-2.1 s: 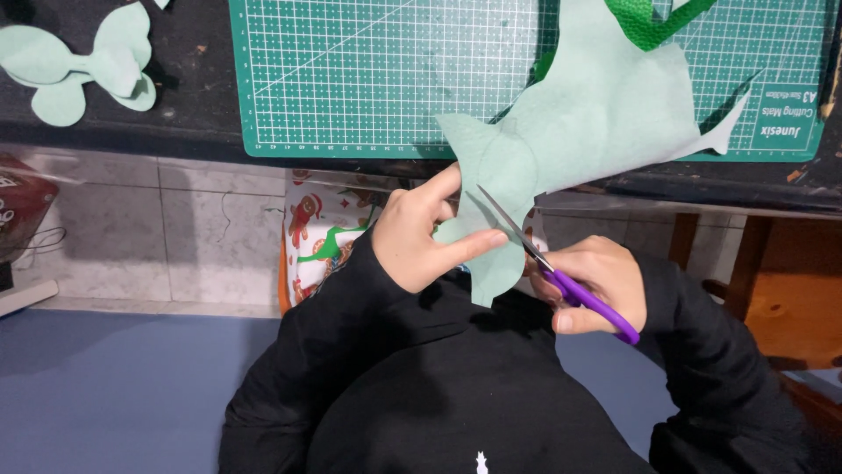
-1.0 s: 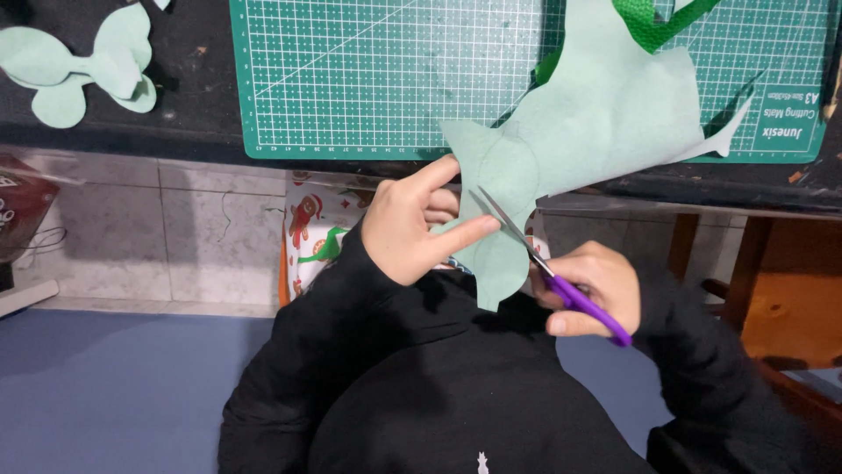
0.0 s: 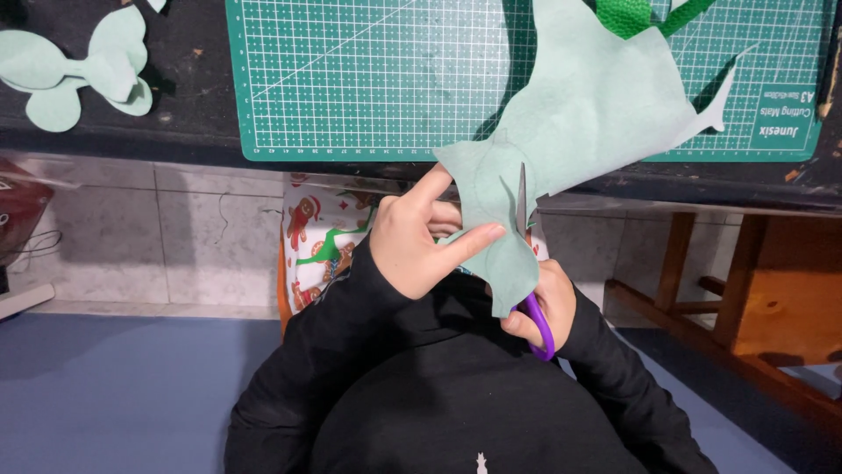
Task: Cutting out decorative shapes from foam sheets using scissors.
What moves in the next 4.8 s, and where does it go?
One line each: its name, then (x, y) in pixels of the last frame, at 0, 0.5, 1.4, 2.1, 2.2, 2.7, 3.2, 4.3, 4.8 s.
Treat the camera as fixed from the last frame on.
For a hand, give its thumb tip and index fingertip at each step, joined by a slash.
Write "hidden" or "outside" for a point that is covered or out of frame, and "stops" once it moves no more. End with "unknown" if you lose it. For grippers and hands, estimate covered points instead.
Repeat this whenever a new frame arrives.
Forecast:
purple-handled scissors: (525, 263) (526, 264) (530, 258) (532, 251) (531, 251) (539, 248) (537, 245) (535, 247) (535, 255)
large mint foam sheet: (595, 99) (598, 100) (582, 95) (582, 94) (582, 95) (587, 92) (576, 92) (582, 98) (596, 103)
mint bow-shaped foam cutout: (495, 224) (494, 227) (510, 234) (512, 236) (512, 236) (518, 236) (511, 236) (500, 239) (491, 244)
left hand: (496, 233)/(472, 156) (496, 223)/(475, 173) (508, 220)/(501, 224) (509, 224)/(498, 228) (509, 223)/(502, 222) (519, 218)/(511, 207) (511, 220)/(502, 214) (509, 215)/(502, 210) (507, 215)/(505, 200)
right hand: (503, 322)/(494, 296) (497, 320)/(493, 294) (498, 316)/(480, 287) (507, 318)/(485, 292) (509, 317)/(485, 292) (516, 317)/(486, 284) (512, 316)/(489, 287) (510, 314)/(494, 307) (530, 315)/(494, 292)

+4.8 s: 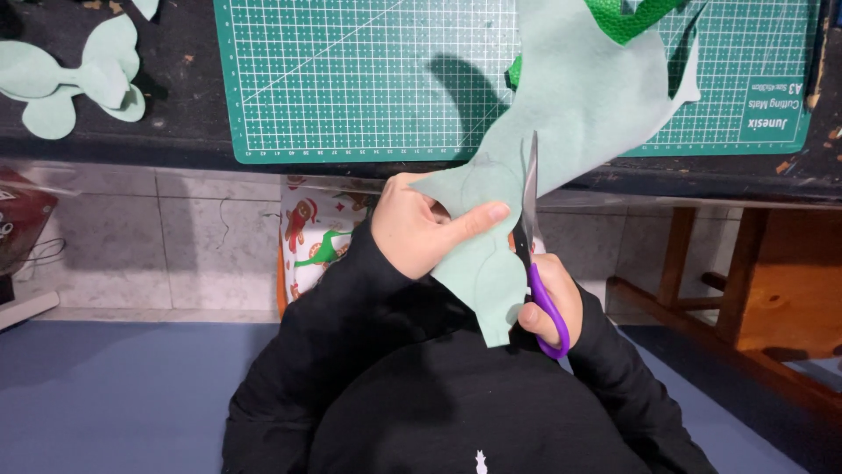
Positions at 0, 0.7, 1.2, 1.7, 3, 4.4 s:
purple-handled scissors: (530, 253) (527, 250) (526, 244) (528, 244) (536, 238) (546, 229)
large mint foam sheet: (585, 99) (592, 103) (595, 110) (595, 112) (599, 121) (611, 166)
mint bow-shaped foam cutout: (484, 244) (477, 244) (474, 232) (474, 231) (473, 227) (481, 223)
left hand: (499, 214)/(497, 198) (497, 215)/(488, 204) (488, 204)/(488, 201) (486, 205)/(480, 194) (487, 201)/(477, 200) (489, 195)/(490, 194)
right hand: (525, 313)/(490, 290) (521, 309)/(488, 257) (520, 310)/(494, 256) (517, 302)/(517, 283) (533, 302)/(552, 279) (554, 300)/(567, 269)

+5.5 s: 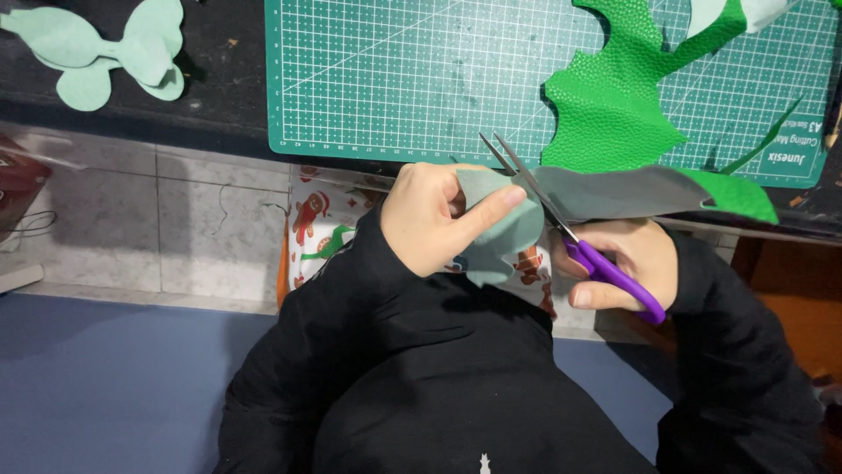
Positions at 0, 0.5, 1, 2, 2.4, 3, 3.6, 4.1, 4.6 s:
purple-handled scissors: (571, 238) (539, 242) (529, 240) (538, 234) (608, 217) (619, 139) (658, 20) outside (650, 3)
large mint foam sheet: (631, 192) (642, 168) (646, 160) (651, 136) (652, 108) (664, 61) (573, 43) outside outside
mint bow-shaped foam cutout: (501, 226) (508, 215) (506, 214) (504, 201) (488, 194) (473, 167) (404, 142) (436, 307) (431, 310)
green textured foam scrap: (610, 95) (610, 95) (610, 95) (610, 95) (610, 95) (610, 95) (610, 95) outside outside
left hand: (516, 199)/(512, 199) (517, 189)/(519, 190) (516, 185)/(519, 189) (514, 179)/(511, 179) (510, 149)/(514, 142) (509, 112)/(501, 114) (379, 81)/(412, 79) (454, 292)/(451, 291) (443, 299)/(452, 303)
right hand: (568, 305)/(596, 278) (527, 307)/(526, 289) (507, 301)/(505, 284) (523, 284)/(523, 275) (614, 298)/(635, 260) (635, 225)/(669, 194) (587, 157)/(640, 95) outside (580, 76)/(654, 44)

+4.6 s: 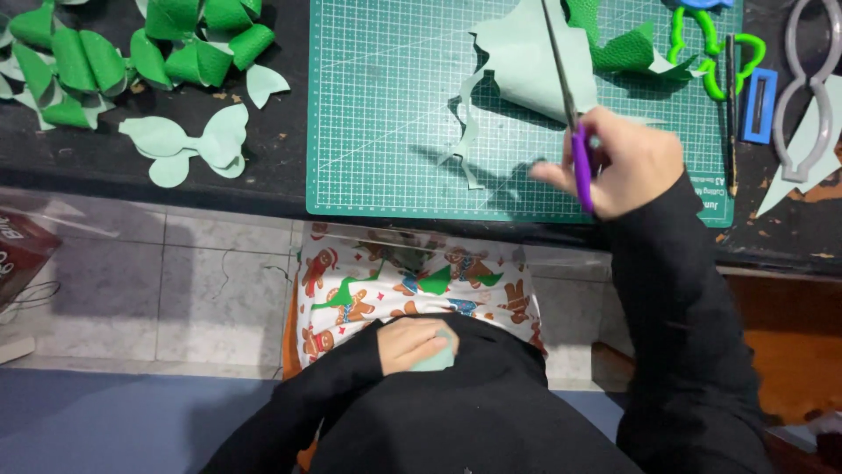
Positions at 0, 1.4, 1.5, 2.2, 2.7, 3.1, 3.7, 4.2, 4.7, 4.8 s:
purple-handled scissors: (575, 121) (537, 126) (526, 136) (528, 243) (588, 267) (572, 266) (575, 264) (534, 340) (503, 309) (503, 308)
mint bow-shaped foam cutout: (434, 353) (394, 339) (385, 335) (461, 278) (475, 213) (452, 216) (466, 212) (469, 205) (476, 204) (476, 204)
left hand: (444, 342)/(451, 347) (406, 320)/(400, 324) (389, 315)/(391, 318) (466, 311)/(441, 268) (489, 295)/(477, 287) (467, 268)/(471, 267) (474, 276)/(482, 268) (477, 268)/(476, 265) (482, 270)/(475, 275) (483, 270)/(476, 275)
right hand: (537, 165)/(582, 145) (509, 179)/(540, 158) (499, 185)/(530, 162) (472, 282)/(502, 272) (530, 256)/(554, 266) (510, 270)/(537, 274) (514, 267)/(541, 272) (538, 393)/(540, 367) (492, 354)/(498, 332) (491, 353)/(498, 332)

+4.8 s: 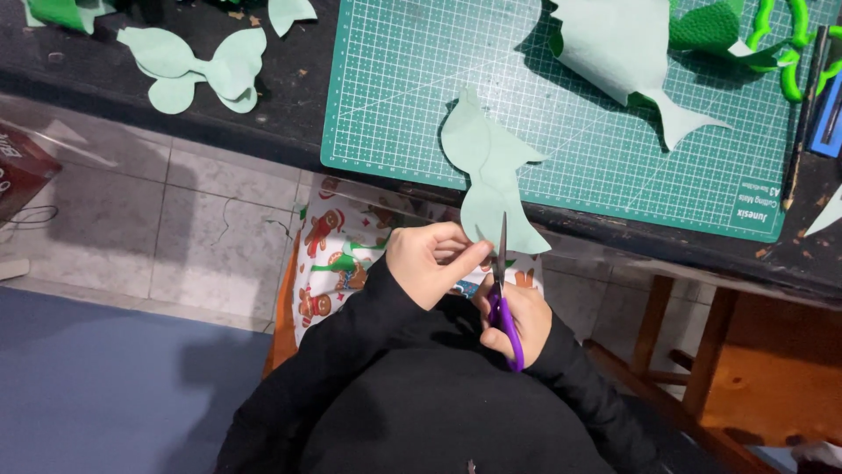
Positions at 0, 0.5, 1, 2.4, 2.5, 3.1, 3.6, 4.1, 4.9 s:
purple-handled scissors: (500, 292) (503, 292) (502, 293) (511, 276) (511, 275) (509, 280) (514, 280) stops
mint bow-shaped foam cutout: (489, 174) (493, 177) (491, 176) (488, 184) (488, 184) (481, 185) (491, 188) (491, 186) (502, 188)
left hand: (485, 248)/(477, 253) (487, 247)/(480, 250) (487, 248)/(478, 251) (500, 242)/(500, 234) (500, 243)/(500, 235) (492, 234)/(475, 219) (498, 241)/(480, 174) (494, 242)/(479, 171) (499, 241)/(480, 164)
right hand: (480, 338)/(490, 317) (478, 335)/(494, 318) (477, 333)/(495, 319) (491, 327)/(481, 311) (490, 327)/(482, 313) (482, 328)/(484, 319) (497, 335)/(487, 313) (497, 332)/(496, 325) (504, 335)/(503, 323)

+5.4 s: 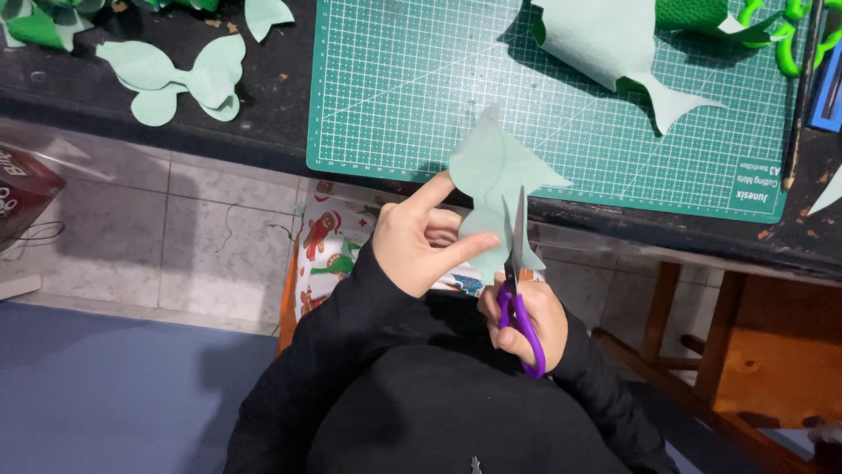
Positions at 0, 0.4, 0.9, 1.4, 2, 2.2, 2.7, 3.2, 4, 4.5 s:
mint bow-shaped foam cutout: (499, 188) (503, 192) (506, 196) (510, 212) (512, 220) (513, 230) stops
left hand: (491, 239)/(474, 162) (493, 246)/(480, 162) (489, 244)/(475, 155) (492, 250)/(485, 156) (492, 247)/(490, 173) (495, 253)/(501, 172) (496, 256)/(508, 171) (502, 264)/(519, 178) (493, 248)/(503, 182) (491, 245)/(488, 236)
right hand: (501, 338)/(503, 324) (502, 337)/(512, 322) (501, 343)/(514, 327) (510, 341)/(515, 324) (512, 347)/(531, 330) (520, 349)/(523, 324) (526, 347)/(542, 328) (528, 345)/(543, 324) (515, 342)/(538, 325) (482, 331)/(497, 316)

